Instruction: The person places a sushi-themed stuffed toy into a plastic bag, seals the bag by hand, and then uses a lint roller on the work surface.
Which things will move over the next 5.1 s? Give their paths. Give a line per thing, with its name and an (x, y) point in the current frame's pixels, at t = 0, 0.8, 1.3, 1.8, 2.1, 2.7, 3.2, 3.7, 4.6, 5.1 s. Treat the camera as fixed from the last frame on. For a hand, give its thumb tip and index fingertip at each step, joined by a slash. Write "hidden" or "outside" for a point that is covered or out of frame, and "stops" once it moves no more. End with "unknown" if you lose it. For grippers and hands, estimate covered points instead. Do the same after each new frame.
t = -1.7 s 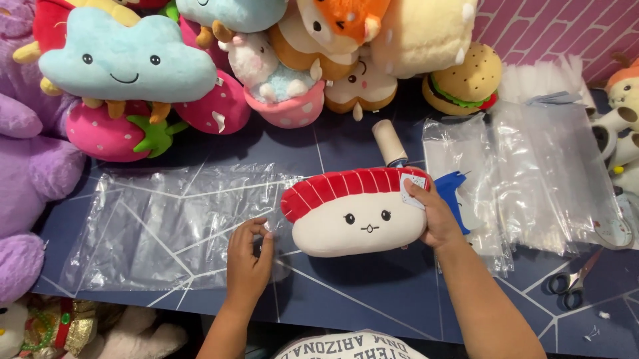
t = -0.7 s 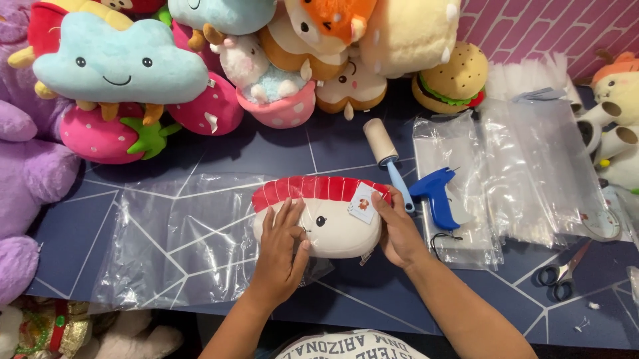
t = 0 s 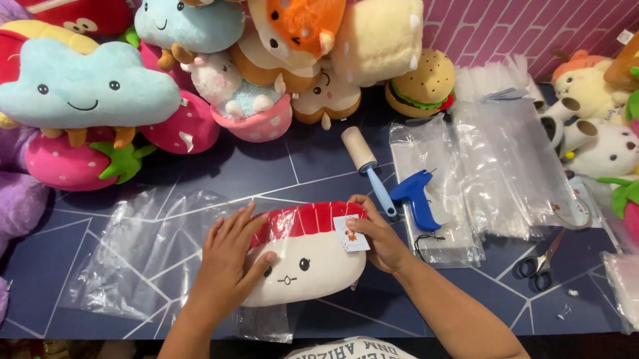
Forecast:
red and white sushi plush toy: (302, 253) (284, 232) (274, 234) (280, 217) (254, 225) (236, 217) (227, 218) (218, 223) (211, 218) (211, 219)
clear plastic bag: (185, 261) (208, 241) (210, 240) (232, 230) (233, 227) (240, 229) (248, 234) (254, 233) (245, 232) (247, 231)
left hand: (272, 252)/(268, 215) (323, 268)/(303, 217) (308, 248)/(319, 220) (320, 259)/(336, 232) (347, 263)/(359, 241) (269, 255)/(254, 221) (213, 235)/(201, 218) (176, 239)/(139, 225) (230, 226)/(223, 204) (225, 222)/(215, 201)
right hand: (346, 226)/(349, 208) (341, 226)/(347, 207) (327, 229)/(329, 201) (333, 212)/(332, 206) (316, 219)/(321, 206) (287, 227)/(305, 205) (272, 230)/(291, 183) (275, 251)/(284, 204) (275, 250)/(280, 206) (377, 222)/(371, 215)

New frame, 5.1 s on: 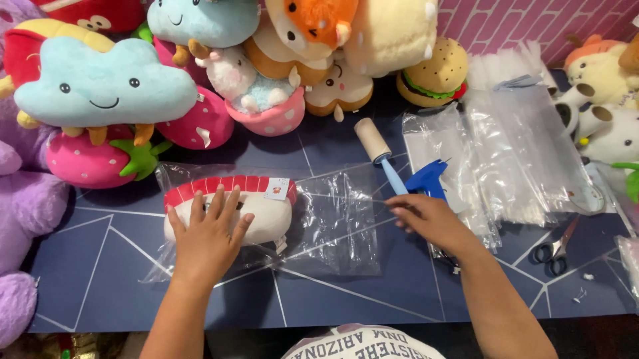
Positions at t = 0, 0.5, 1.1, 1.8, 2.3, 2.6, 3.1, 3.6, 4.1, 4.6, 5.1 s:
red and white sushi plush toy: (232, 211) (235, 209) (263, 202) (318, 192) (314, 190) (315, 191) (315, 188) (313, 191) stops
clear plastic bag: (270, 221) (273, 216) (305, 160) (326, 234) (333, 237) (329, 234) (325, 228) stops
lint roller with light blue handle: (380, 158) (380, 158) (380, 158) (380, 158) (380, 158) (371, 130) (370, 133) (373, 142) stops
left hand: (249, 213)/(237, 193) (300, 171)/(286, 172) (289, 119)/(289, 124) (270, 265)/(279, 261) (364, 259)/(364, 221) (352, 270)/(368, 240) (354, 269)/(361, 233) (309, 231)/(276, 194) (320, 247)/(292, 197) (316, 243)/(296, 201) (273, 182)/(266, 188)
right hand: (396, 210)/(389, 204) (338, 279)/(320, 279) (364, 198)/(348, 186) (393, 264)/(372, 270) (376, 165)/(371, 162) (353, 127)/(351, 131) (351, 117)/(351, 111) (362, 209)/(363, 198) (363, 213)/(357, 206) (355, 218)/(358, 193) (363, 203)/(372, 180)

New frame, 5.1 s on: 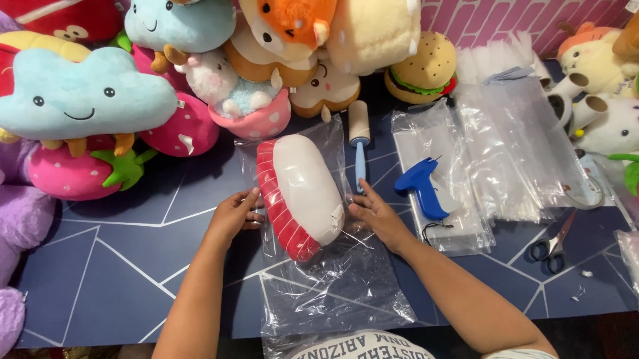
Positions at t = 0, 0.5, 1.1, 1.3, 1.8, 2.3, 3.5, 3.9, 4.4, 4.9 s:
clear plastic bag: (316, 231) (318, 232) (318, 232) (315, 233) (315, 233) (315, 232) (305, 215) stops
left hand: (259, 187)/(255, 193) (264, 193)/(259, 203) (277, 208)/(246, 190) (244, 224)/(229, 199) (283, 330)/(283, 313) (282, 333)/(286, 317) (269, 308)/(273, 316) (262, 298)/(267, 302) (263, 295)/(264, 293) (264, 292)/(264, 291)
right hand: (351, 205)/(361, 181) (350, 212)/(356, 185) (348, 210)/(350, 191) (372, 210)/(377, 182) (395, 298)/(382, 281) (396, 321)/(379, 304) (375, 316)/(369, 274) (374, 268)/(376, 273) (368, 262)/(377, 269) (365, 263)/(368, 258)

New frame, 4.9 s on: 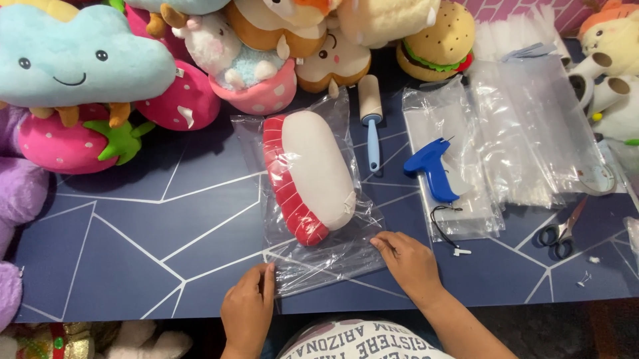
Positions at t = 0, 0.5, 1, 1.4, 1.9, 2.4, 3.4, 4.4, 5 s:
left hand: (271, 271)/(270, 271) (268, 275)/(270, 274) (267, 274)/(275, 278) (275, 275)/(274, 289) (282, 277)/(269, 282) (295, 289)/(310, 288) (322, 317)/(317, 275) (312, 306)/(309, 277) (292, 295)/(292, 289)
right hand: (374, 245)/(376, 240) (386, 253)/(385, 250) (384, 247)/(382, 248) (383, 252)/(385, 247) (384, 251)/(384, 247) (388, 250)/(392, 245) (402, 252)/(400, 233) (378, 294)/(375, 282) (383, 286)/(383, 268)

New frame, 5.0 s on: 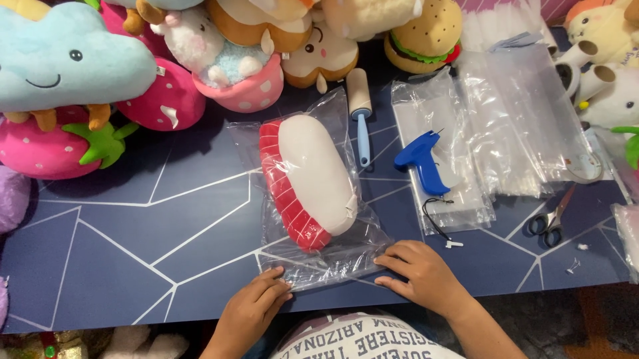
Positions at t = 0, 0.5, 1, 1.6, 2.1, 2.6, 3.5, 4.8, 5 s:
left hand: (286, 294)/(286, 288) (279, 284)/(281, 281) (276, 279)/(271, 285) (275, 277)/(271, 280) (279, 273)/(262, 271) (304, 289)/(307, 268) (301, 274)/(299, 267) (293, 278)/(316, 265) (316, 285)/(315, 281)
right hand: (377, 281)/(377, 263) (375, 259)/(376, 256) (374, 250)/(381, 254) (375, 250)/(378, 249) (376, 249)/(375, 246) (354, 272)/(348, 257) (354, 262)/(349, 257) (339, 261)/(337, 256) (335, 257)/(339, 258)

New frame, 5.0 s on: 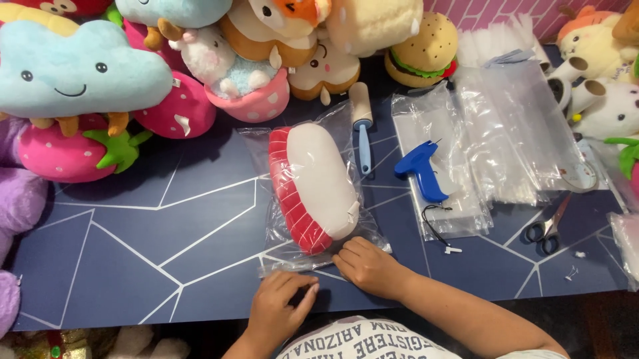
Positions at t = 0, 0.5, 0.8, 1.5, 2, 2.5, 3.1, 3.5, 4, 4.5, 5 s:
red and white sushi plush toy: (313, 187) (310, 177) (310, 156) (310, 156) (311, 157) (309, 156) (310, 162) (313, 165) (312, 155) (309, 158) (307, 161)
clear plastic bag: (315, 191) (312, 186) (313, 164) (311, 161) (311, 163) (312, 162) (313, 168) (316, 171) (317, 161) stops
left hand: (316, 285)/(315, 281) (314, 246)/(331, 240) (306, 210)/(329, 203) (309, 214)/(331, 208) (310, 213)/(332, 202) (307, 211)/(333, 206) (263, 236)/(281, 219) (311, 223)/(333, 220) (320, 211)/(341, 202) (316, 211)/(337, 204) (315, 214)/(332, 205)
right hand: (335, 258)/(338, 260) (331, 254)/(330, 250) (332, 227)/(329, 220) (364, 196)/(354, 192) (361, 222)/(361, 187) (342, 213)/(331, 209) (337, 219)/(332, 219) (343, 220)/(337, 219) (355, 209)/(343, 204) (619, 128)/(603, 128) (559, 116)/(557, 137)

